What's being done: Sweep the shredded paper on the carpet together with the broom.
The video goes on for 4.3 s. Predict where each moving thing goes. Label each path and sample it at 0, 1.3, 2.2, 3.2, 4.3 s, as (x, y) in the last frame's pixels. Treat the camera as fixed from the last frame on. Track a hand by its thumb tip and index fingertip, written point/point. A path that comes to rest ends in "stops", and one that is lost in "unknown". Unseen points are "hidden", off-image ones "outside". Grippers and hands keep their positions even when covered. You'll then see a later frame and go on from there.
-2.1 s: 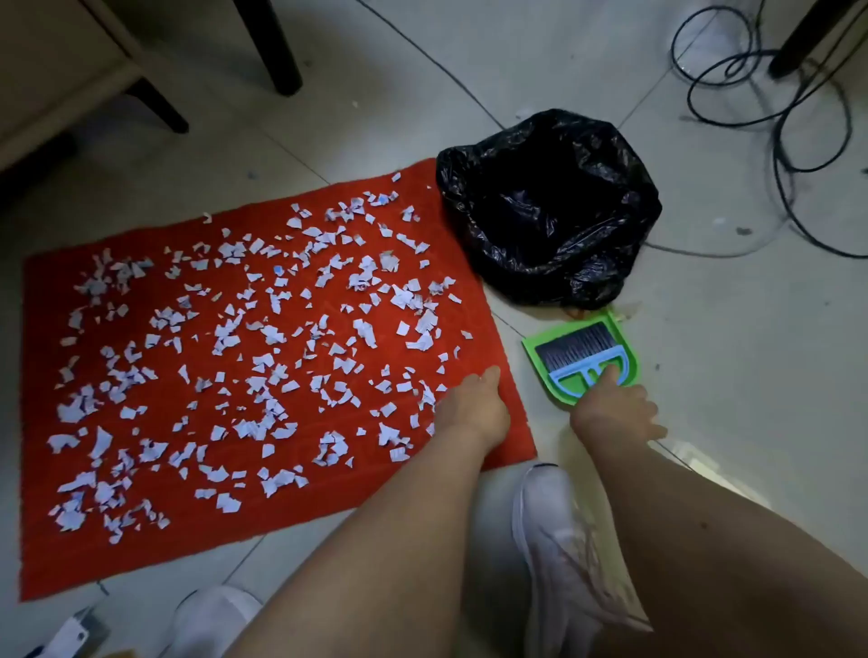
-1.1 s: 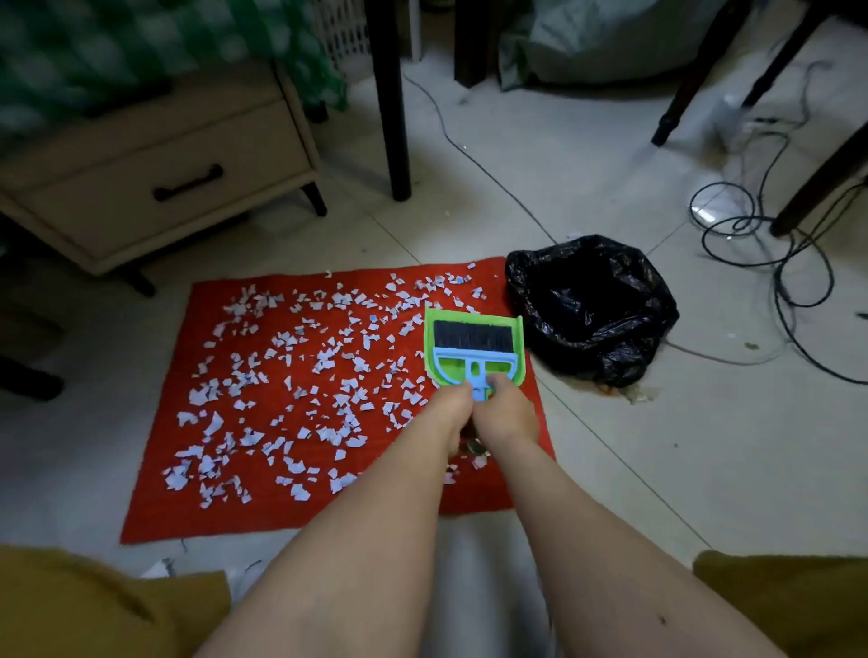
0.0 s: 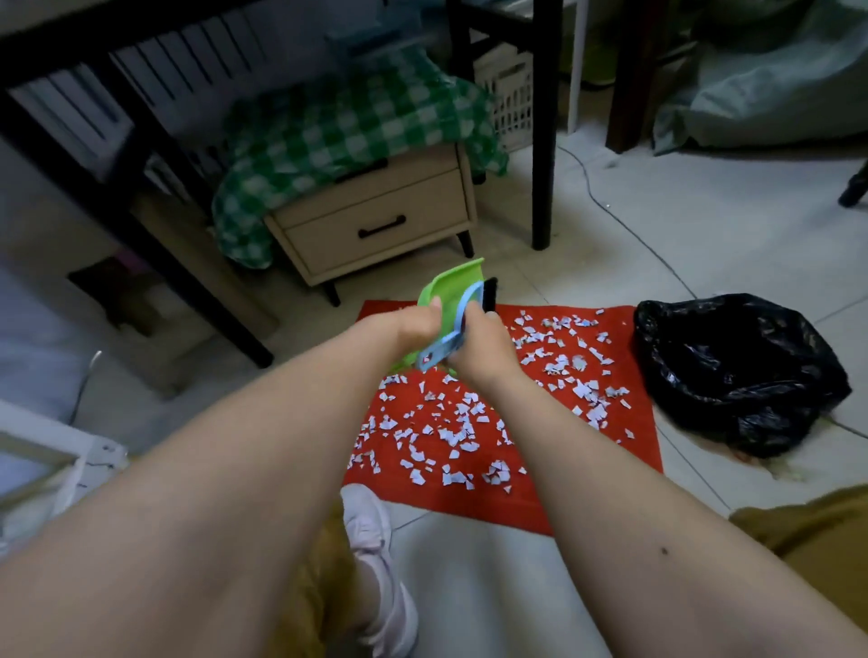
green plastic dustpan: (442, 298) (299, 369) (299, 386) (314, 384) (318, 386)
small blue hand broom: (468, 309) (319, 424) (362, 397) (376, 407) (394, 397)
left hand: (439, 298)/(418, 316) (297, 395)/(304, 401) (298, 411)/(306, 414) (313, 408)/(321, 410) (316, 411)/(325, 415)
right hand: (447, 345)/(454, 328) (322, 423)/(322, 430) (359, 396)/(362, 411) (376, 401)/(383, 412) (390, 393)/(396, 408)

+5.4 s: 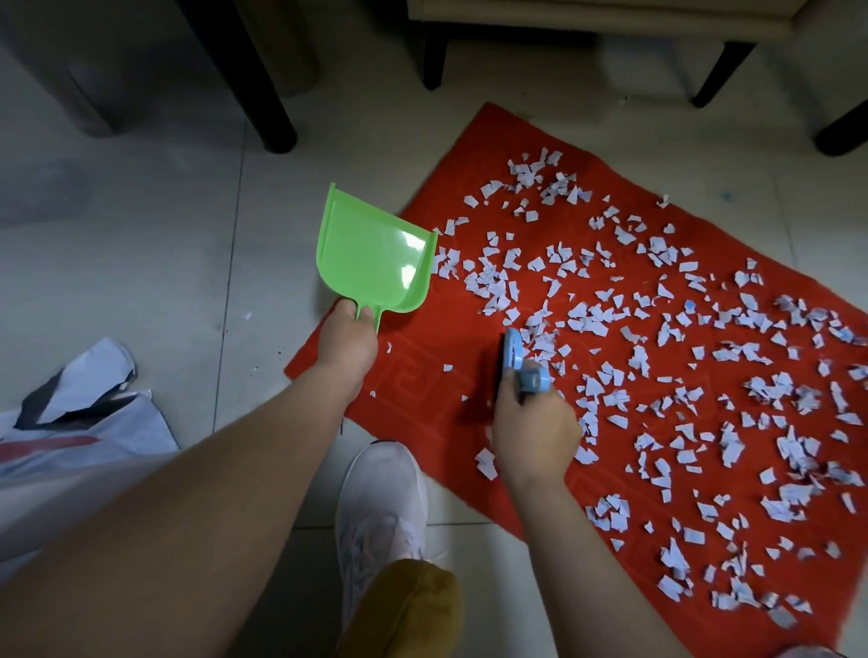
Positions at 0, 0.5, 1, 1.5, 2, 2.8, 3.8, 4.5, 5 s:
green plastic dustpan: (374, 256) (403, 258) (392, 256) (381, 255) (390, 256) (334, 263) (302, 265) (318, 263) (325, 264)
small blue hand broom: (514, 364) (540, 364) (534, 348) (509, 346) (457, 368) (440, 340) (399, 351) (464, 339) (498, 346)
shredded white paper scraps: (651, 372) (666, 369) (663, 369) (654, 368) (648, 370) (625, 364) (614, 363) (620, 359) (631, 361)
left hand: (362, 304)/(373, 314) (387, 305)/(396, 316) (377, 304)/(386, 310) (368, 304)/(380, 312) (377, 306)/(388, 314) (332, 310)/(347, 315) (311, 312)/(325, 310) (327, 313)/(339, 310) (332, 312)/(345, 312)
right hand: (517, 364)/(515, 378) (545, 356)/(537, 384) (536, 341)/(530, 366) (513, 337)/(509, 345) (466, 353)/(468, 385) (442, 314)/(451, 345) (404, 343)/(411, 351) (464, 328)/(463, 357) (510, 330)/(507, 357)

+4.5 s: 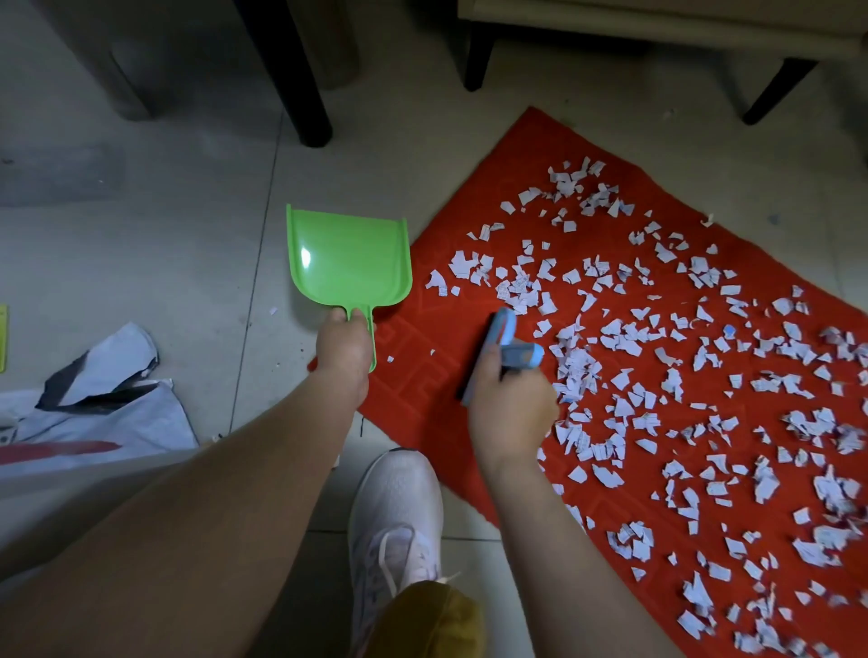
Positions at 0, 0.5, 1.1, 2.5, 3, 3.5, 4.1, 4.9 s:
green plastic dustpan: (349, 262) (356, 263) (367, 226) (450, 211) (447, 217) (444, 218) (441, 217) (417, 193)
small blue hand broom: (496, 351) (530, 360) (451, 275) (578, 308) (555, 329) (525, 306) (547, 328) (536, 174)
shredded white paper scraps: (665, 385) (672, 387) (672, 363) (718, 369) (722, 379) (719, 379) (703, 379) (633, 356)
left hand: (355, 313)/(367, 311) (360, 312)/(372, 313) (374, 273)/(381, 275) (445, 260)/(455, 264) (442, 266)/(453, 271) (441, 268)/(451, 274) (439, 266)/(451, 273) (419, 245)/(429, 248)
right hand: (499, 340)/(494, 369) (545, 344)/(538, 372) (465, 264)/(459, 283) (600, 302)/(574, 328) (566, 328)/(552, 353) (534, 301)/(524, 318) (559, 322)/(549, 343) (556, 180)/(544, 167)

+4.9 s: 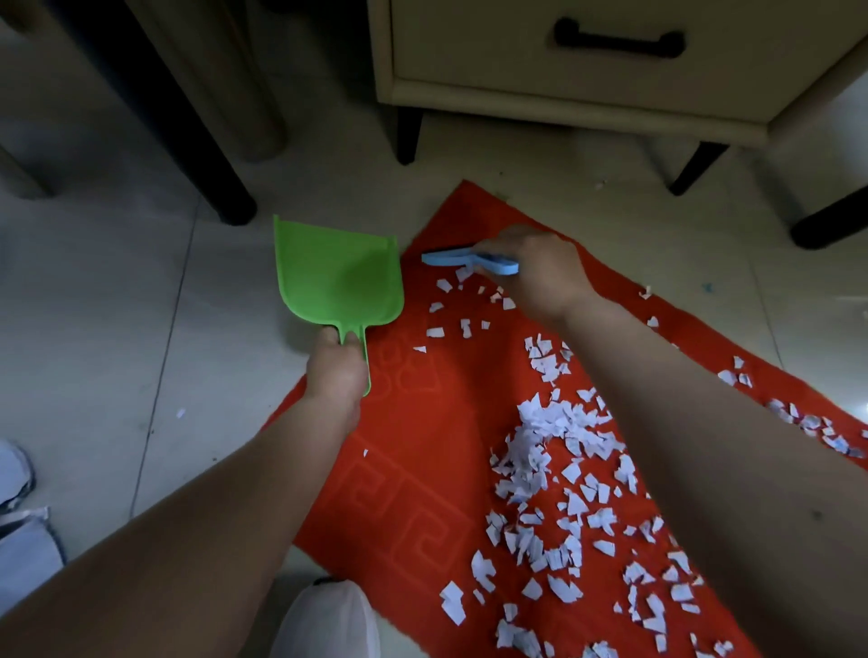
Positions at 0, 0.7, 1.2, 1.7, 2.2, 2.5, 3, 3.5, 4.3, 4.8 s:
green plastic dustpan: (340, 278) (350, 271) (354, 277) (353, 280) (340, 280) (340, 281) (361, 276) (396, 266) stops
small blue hand broom: (464, 259) (471, 254) (473, 265) (490, 274) (466, 300) (453, 293) (465, 298) (547, 200) (532, 222) (541, 218)
left hand: (346, 332)/(357, 334) (357, 324)/(366, 316) (358, 331)/(370, 332) (358, 333)/(371, 331) (349, 333)/(360, 330) (350, 334)/(361, 331) (366, 330)/(377, 329) (394, 321)/(395, 311) stops
right hand: (484, 266)/(472, 251) (488, 249)/(474, 243) (487, 259)/(475, 251) (501, 274)/(495, 265) (480, 299)/(469, 291) (465, 294)/(465, 290) (482, 294)/(478, 293) (559, 195)/(570, 200) (546, 217)/(557, 212) (556, 214)/(561, 210)

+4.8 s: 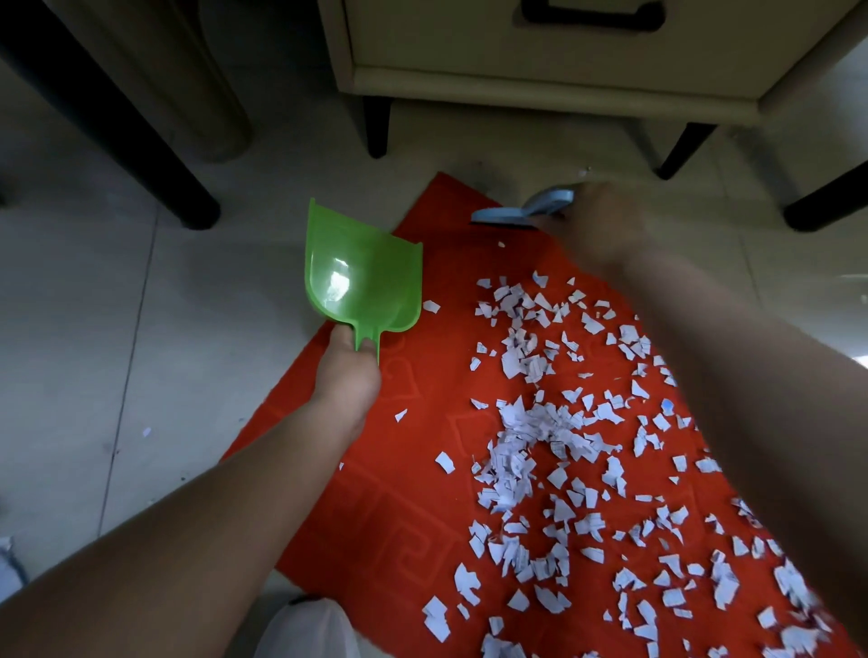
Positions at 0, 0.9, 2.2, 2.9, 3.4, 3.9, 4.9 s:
green plastic dustpan: (364, 275) (365, 277) (358, 279) (339, 284) (336, 287) (345, 291) (351, 298)
small blue hand broom: (518, 213) (519, 280) (504, 236) (458, 249) (457, 257) (481, 268) (502, 330)
shredded white paper scraps: (563, 459) (565, 463) (561, 463) (560, 468) (556, 466) (559, 470) (564, 476)
left hand: (365, 335)/(367, 315) (365, 336)/(369, 321) (361, 342)/(362, 325) (344, 350)/(350, 339) (342, 351)/(346, 342) (347, 353)/(350, 341) (351, 361)/(356, 348)
right hand: (533, 208)/(540, 203) (531, 261)/(545, 262) (520, 222)/(521, 216) (474, 247)/(470, 236) (466, 249)/(478, 242) (493, 261)/(498, 254) (507, 321)/(531, 321)

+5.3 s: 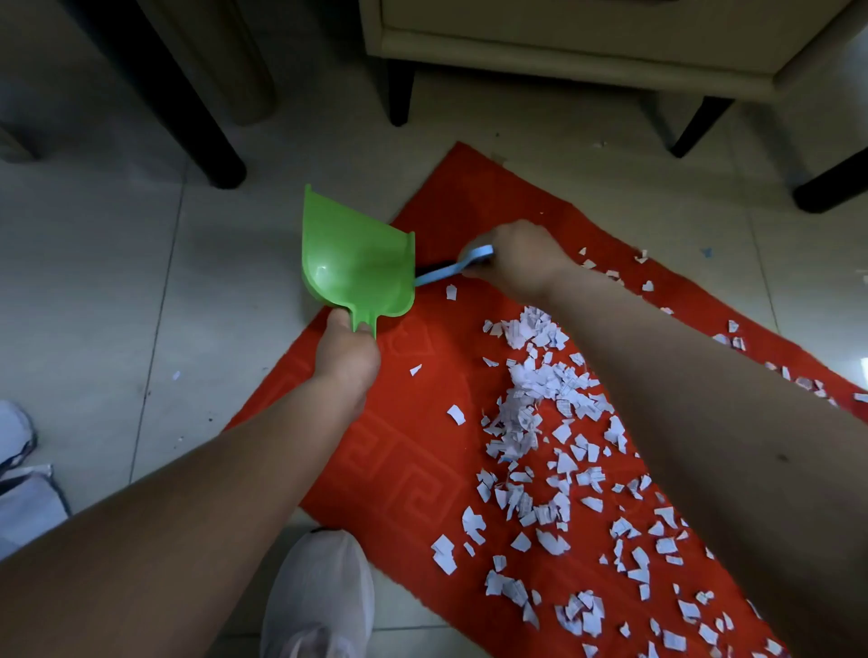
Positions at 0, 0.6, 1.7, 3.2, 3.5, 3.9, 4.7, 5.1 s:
green plastic dustpan: (358, 261) (362, 264) (388, 281) (236, 328) (237, 328) (244, 324) (278, 326) (331, 325)
small blue hand broom: (449, 269) (456, 289) (480, 340) (385, 393) (360, 404) (311, 426) (473, 375) (506, 382)
shredded white paper scraps: (563, 431) (561, 430) (573, 446) (567, 483) (568, 479) (569, 482) (588, 470) (608, 467)
left hand: (358, 321)/(362, 309) (362, 323)/(366, 312) (383, 342)/(387, 331) (250, 397)/(260, 385) (255, 396)/(262, 384) (260, 392)/(271, 387) (287, 393)/(297, 374) (329, 390)/(342, 383)
right hand: (463, 267)/(463, 262) (471, 285)/(470, 280) (498, 331)/(494, 329) (374, 408)/(387, 413) (349, 419)/(363, 422) (312, 443)/(318, 448) (462, 388)/(471, 394) (497, 396)/(504, 404)

